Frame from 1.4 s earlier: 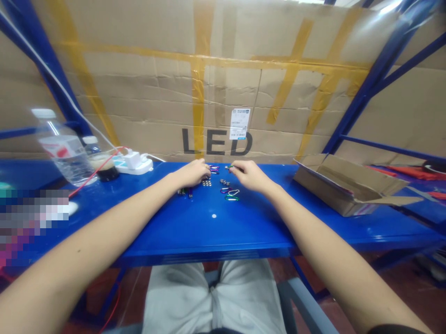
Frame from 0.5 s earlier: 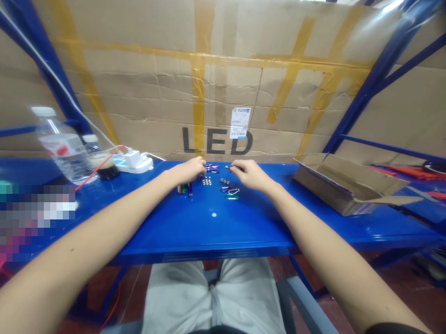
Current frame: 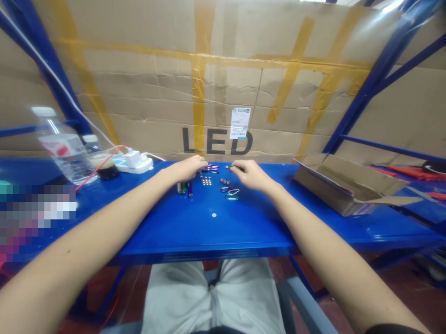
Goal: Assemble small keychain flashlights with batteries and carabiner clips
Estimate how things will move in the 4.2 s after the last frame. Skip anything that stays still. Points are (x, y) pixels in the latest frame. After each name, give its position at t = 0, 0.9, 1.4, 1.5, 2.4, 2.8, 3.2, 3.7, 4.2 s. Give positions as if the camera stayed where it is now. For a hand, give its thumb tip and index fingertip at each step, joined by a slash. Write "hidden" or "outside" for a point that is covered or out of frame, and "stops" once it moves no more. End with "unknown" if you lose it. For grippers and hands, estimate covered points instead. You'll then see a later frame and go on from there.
green flashlight cap with carabiner: (229, 168) (228, 170) (227, 173) (227, 169) (225, 168) (226, 168) (234, 168) (230, 185) (231, 190)
green flashlight barrel: hidden (168, 182) hidden hidden hidden hidden (176, 190) stops
left hand: (197, 168)/(207, 170) (180, 177)/(177, 174) (226, 174)/(223, 172) (224, 171)/(224, 171) (222, 166)/(220, 167) (224, 167)/(222, 166) (204, 159)/(204, 159) (202, 167)/(207, 167) (220, 178)/(221, 179)
right hand: (231, 168)/(235, 176) (229, 170)/(232, 178) (223, 173)/(229, 170) (224, 169)/(231, 165) (223, 166)/(227, 167) (222, 172)/(226, 167) (235, 167)/(235, 169) (233, 181)/(232, 184) (234, 188)/(235, 188)

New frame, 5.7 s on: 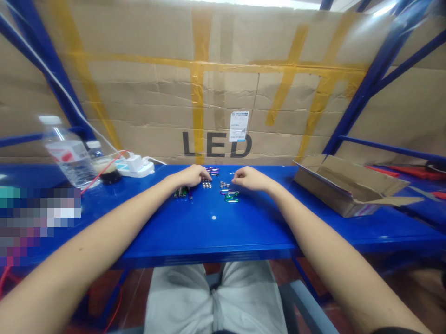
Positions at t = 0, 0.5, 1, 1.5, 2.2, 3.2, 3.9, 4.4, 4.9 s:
blue keychain flashlight: hidden hidden (206, 169) (206, 169) (205, 167) (225, 173) (230, 170) stops
left hand: (199, 180)/(213, 182) (199, 181)/(213, 183) (199, 173)/(204, 173) (199, 174)/(200, 175) (203, 168)/(206, 168) (222, 176)/(222, 175) (210, 168)/(211, 164) (207, 176)/(211, 180) (198, 174)/(203, 176)
right hand: (232, 181)/(236, 185) (232, 181)/(236, 186) (233, 181)/(236, 185) (232, 178)/(236, 183) (231, 173)/(228, 172) (223, 177)/(228, 178) (229, 171)/(232, 174) stops

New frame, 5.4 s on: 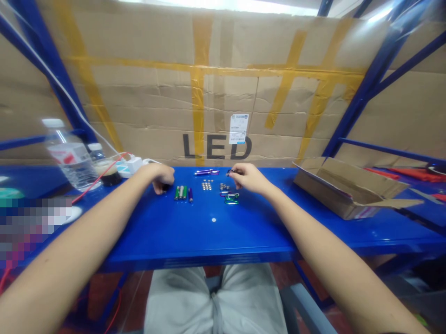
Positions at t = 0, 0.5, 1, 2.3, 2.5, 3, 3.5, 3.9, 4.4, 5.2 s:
blue keychain flashlight: (230, 173) (230, 174) (230, 174) (229, 175) (227, 174) (225, 172) (224, 172) (224, 171) (225, 171) (243, 162)
dark flashlight barrel: (166, 188) (173, 195) stops
left hand: (173, 189)/(169, 190) (179, 180)/(182, 181) (200, 181)/(214, 184) (196, 179)/(209, 177) (216, 176)/(218, 173) (223, 175)/(222, 173) (223, 172)/(222, 175) (224, 174)/(221, 173) (225, 177)/(224, 176) (209, 171)/(209, 171)
right hand: (229, 175)/(233, 179) (228, 176)/(232, 180) (229, 175)/(234, 180) (228, 177)/(233, 181) (225, 177)/(230, 181) (225, 176)/(225, 172) (225, 177)/(220, 180) (226, 174)/(223, 180) (226, 171)/(224, 177) (242, 161)/(240, 165)

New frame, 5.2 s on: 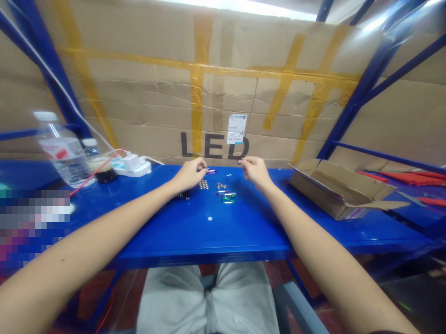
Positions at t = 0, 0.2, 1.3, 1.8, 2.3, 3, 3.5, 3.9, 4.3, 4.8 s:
blue keychain flashlight: (240, 162) (237, 166) (228, 190) hidden hidden hidden hidden hidden hidden hidden
pink keychain flashlight: (210, 172) (210, 172) (210, 172) (210, 172) (195, 170) (220, 175) (222, 171) (226, 171) stops
left hand: (206, 170)/(206, 170) (211, 175)/(211, 176) (190, 168)/(194, 170) (195, 174)/(193, 173) (192, 170)/(194, 170) (217, 175)/(220, 176) (217, 168)/(218, 177) (201, 170)/(204, 168) (202, 176)/(206, 179) (195, 175)/(200, 175)
right hand: (240, 161)/(238, 165) (234, 167)/(238, 171) (224, 188)/(227, 189) (227, 178)/(232, 183) (228, 175)/(229, 179) (220, 176)/(225, 178) (225, 173)/(226, 173) (226, 172)/(228, 174) stops

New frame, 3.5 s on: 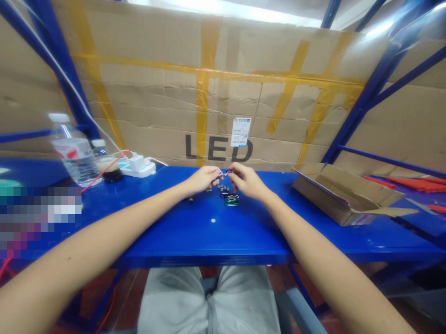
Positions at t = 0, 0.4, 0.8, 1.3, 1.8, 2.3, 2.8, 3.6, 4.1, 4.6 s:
left hand: (220, 170)/(221, 179) (204, 172)/(207, 170) (205, 178)/(209, 181) (198, 176)/(203, 177) (200, 176)/(204, 178) (170, 189)/(167, 191) (175, 195)/(174, 191) (195, 176)/(209, 175) (195, 180)/(209, 181) (198, 181)/(212, 182)

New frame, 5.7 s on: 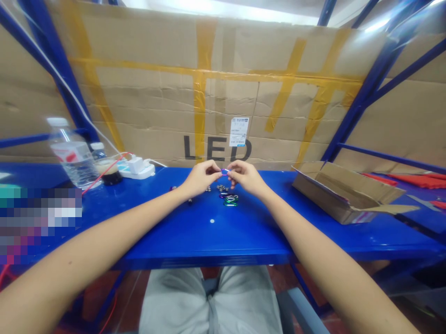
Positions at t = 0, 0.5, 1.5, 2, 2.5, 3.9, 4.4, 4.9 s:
pink keychain flashlight: (225, 173) (225, 174) (232, 180) (229, 191) hidden hidden hidden hidden
purple keychain flashlight: hidden hidden hidden hidden (212, 172) (224, 173) stops
left hand: (223, 174)/(218, 174) (224, 174)/(220, 175) (214, 179)/(218, 177) (217, 179)/(218, 181) (212, 171)/(214, 172) (221, 176)/(223, 177) (219, 175)/(220, 181) (207, 172)/(211, 171)
right hand: (224, 172)/(229, 170) (226, 174)/(227, 175) (234, 182)/(233, 183) (230, 191)/(232, 191) (232, 189)/(231, 191) (223, 180)/(227, 179) (228, 176)/(228, 174) (227, 178)/(227, 176)

